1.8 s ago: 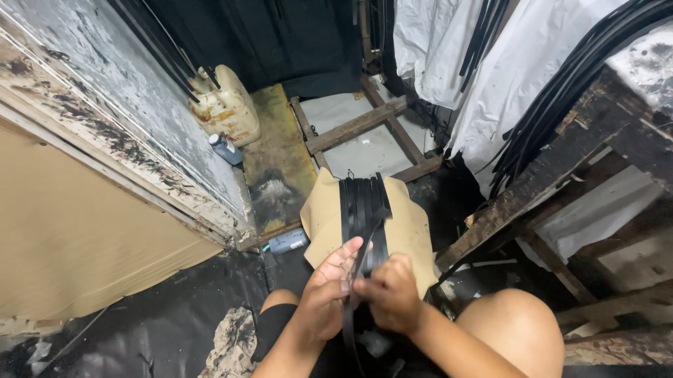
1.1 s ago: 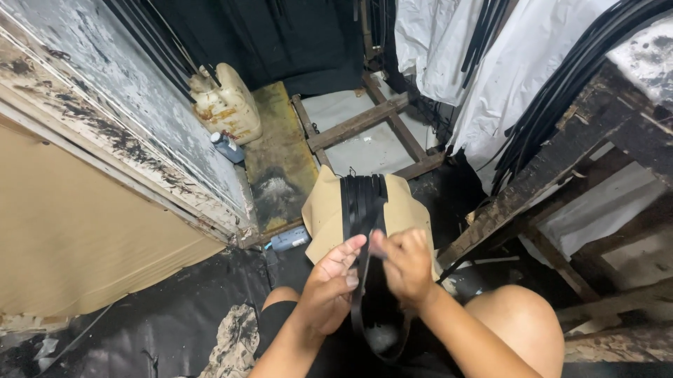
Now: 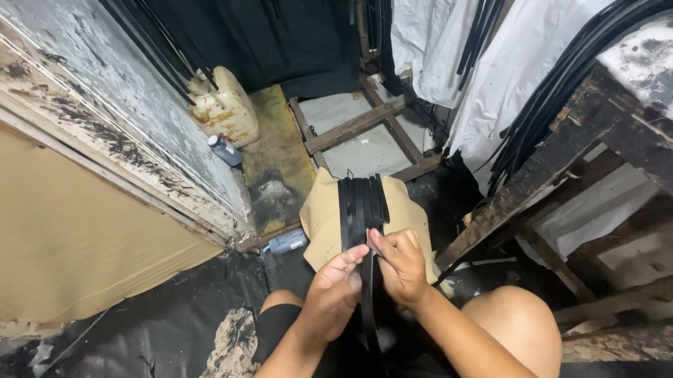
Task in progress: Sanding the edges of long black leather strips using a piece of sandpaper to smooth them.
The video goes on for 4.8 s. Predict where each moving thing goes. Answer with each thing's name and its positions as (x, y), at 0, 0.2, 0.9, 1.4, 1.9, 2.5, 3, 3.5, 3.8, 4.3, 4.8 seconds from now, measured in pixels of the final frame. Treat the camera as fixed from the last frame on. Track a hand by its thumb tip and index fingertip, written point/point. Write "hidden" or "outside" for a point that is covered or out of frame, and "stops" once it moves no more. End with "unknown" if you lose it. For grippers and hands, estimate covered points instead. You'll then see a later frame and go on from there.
long black leather strip: (367, 278) (367, 283) (355, 270) (360, 284) (359, 269) (357, 278) (360, 277) (374, 279) (366, 271) (367, 276) (362, 266)
small piece of sandpaper: (372, 243) (365, 255) (357, 273) (373, 248) (358, 273) (373, 245) (363, 271) (379, 239) (363, 273) (381, 243) (357, 284)
left hand: (360, 280)/(365, 250) (361, 269)/(360, 246) (354, 280)/(358, 238) (357, 286)/(365, 244) (360, 269)/(357, 232) (354, 284)/(362, 240) (357, 290)/(363, 242) (365, 282)/(372, 252) (365, 270)/(362, 232) (361, 283)/(370, 238) (360, 281)/(366, 235)
right hand: (381, 246)/(372, 232) (372, 261)/(363, 251) (374, 274)/(361, 259) (377, 259)/(364, 251) (370, 272)/(357, 260) (384, 255)/(372, 242) (375, 270)/(363, 259) (384, 242)/(378, 229) (378, 272)/(363, 261) (386, 255)/(371, 250) (373, 282)/(360, 272)

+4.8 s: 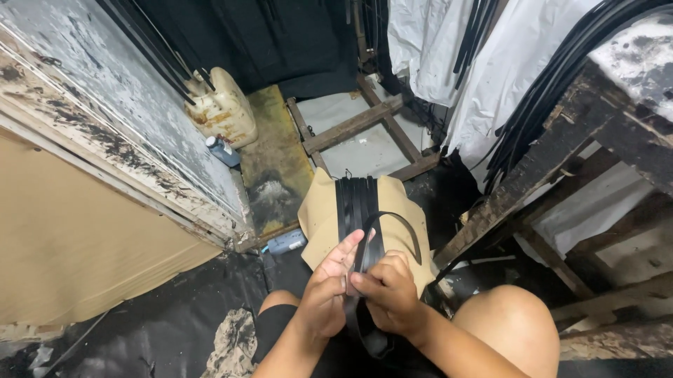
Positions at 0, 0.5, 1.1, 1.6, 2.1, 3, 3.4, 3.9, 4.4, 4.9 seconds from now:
long black leather strip: (357, 266) (363, 275) (361, 273) (355, 262) (364, 271) (362, 273) (359, 270) (370, 273) (357, 259) (361, 270)
small piece of sandpaper: (353, 283) (364, 252) (375, 237) (351, 280) (361, 260) (375, 238) (365, 255) (372, 240) (353, 279) (376, 237)
left hand: (356, 280)/(362, 235) (360, 263)/(363, 242) (354, 279)/(362, 238) (353, 277)/(358, 235) (358, 266)/(358, 230) (356, 285)/(365, 241) (354, 282)/(363, 236) (363, 263)/(366, 246) (357, 276)/(362, 232) (354, 283)/(363, 238)
right hand: (369, 282)/(356, 272) (376, 256)/(362, 244) (387, 252)/(371, 235) (370, 276)/(353, 265) (374, 264)/(361, 251) (384, 238)/(377, 227) (377, 260)/(363, 250) (379, 243)/(372, 231) (371, 275)/(356, 267) (388, 250)/(369, 239)

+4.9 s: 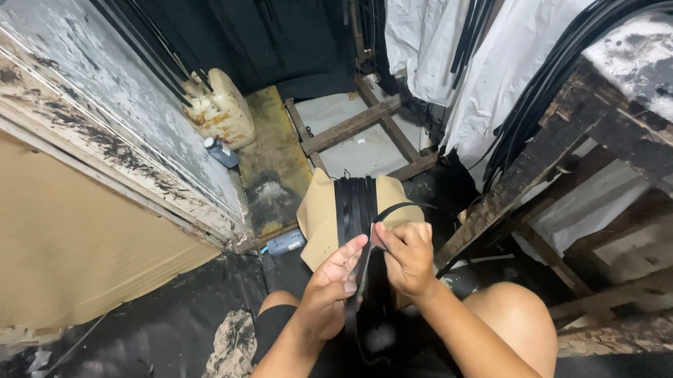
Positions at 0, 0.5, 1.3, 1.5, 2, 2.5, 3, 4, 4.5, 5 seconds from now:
small piece of sandpaper: (376, 237) (351, 285) (360, 264) (352, 282) (375, 242) (347, 294) (373, 239) (372, 248) (353, 281) (368, 248)
left hand: (355, 284)/(364, 238) (352, 280)/(360, 237) (354, 270)/(354, 240) (350, 277)/(355, 236) (356, 286)/(365, 243) (348, 283)/(359, 241) (354, 292)/(363, 250) (352, 280)/(362, 239) (348, 282)/(358, 240) (347, 287)/(356, 244)
right hand: (389, 250)/(370, 240) (365, 280)/(353, 271) (362, 268)/(358, 257) (369, 279)/(354, 271) (379, 253)/(369, 241) (350, 286)/(347, 289) (384, 250)/(371, 238) (375, 254)/(363, 249) (366, 272)/(357, 270) (375, 257)/(361, 251)

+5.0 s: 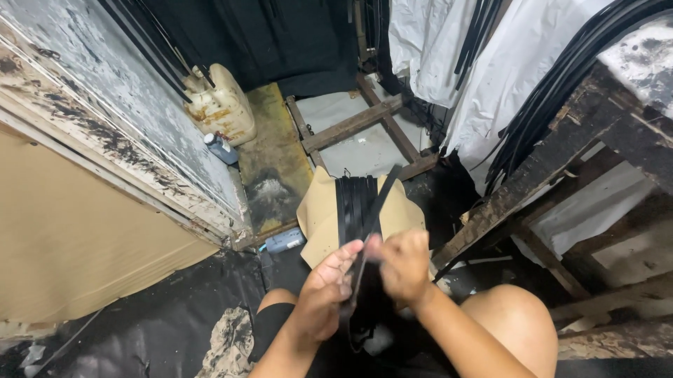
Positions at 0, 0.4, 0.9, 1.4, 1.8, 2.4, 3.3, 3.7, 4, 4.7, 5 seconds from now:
long black leather strip: (357, 273) (366, 275) (362, 264) (368, 273) (361, 264) (369, 276) (367, 277) (366, 273) (361, 274) (366, 275) (372, 282)
small piece of sandpaper: (372, 249) (375, 243) (358, 281) (380, 242) (357, 281) (379, 238) (384, 238) (378, 240) (376, 247) (381, 236) (373, 247)
left hand: (351, 287)/(360, 244) (359, 287)/(369, 252) (359, 277)/(364, 238) (363, 283)/(370, 243) (360, 282)/(365, 242) (363, 279)/(370, 249) (359, 288)/(370, 246) (357, 288)/(368, 244) (354, 287)/(367, 242) (358, 291)/(369, 250) (364, 270)/(366, 252)
right hand: (379, 258)/(365, 252) (378, 248)/(375, 238) (374, 277)/(361, 272) (382, 251)/(375, 244) (374, 274)/(360, 267) (382, 239)/(376, 228) (394, 250)/(377, 238) (382, 247)/(373, 238) (390, 251)/(376, 236) (389, 242)/(380, 229) (377, 253)/(369, 242)

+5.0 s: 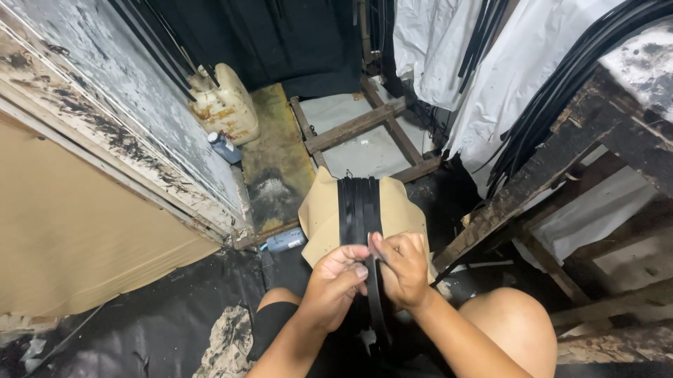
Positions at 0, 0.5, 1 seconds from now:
long black leather strip: (372, 281) (357, 271) (364, 277)
small piece of sandpaper: (374, 246) (357, 284) (382, 243)
left hand: (365, 269)/(367, 251) (362, 277)/(368, 240) (358, 288)/(371, 244)
right hand: (379, 252)/(371, 241) (373, 281)/(360, 272) (389, 251)/(378, 243)

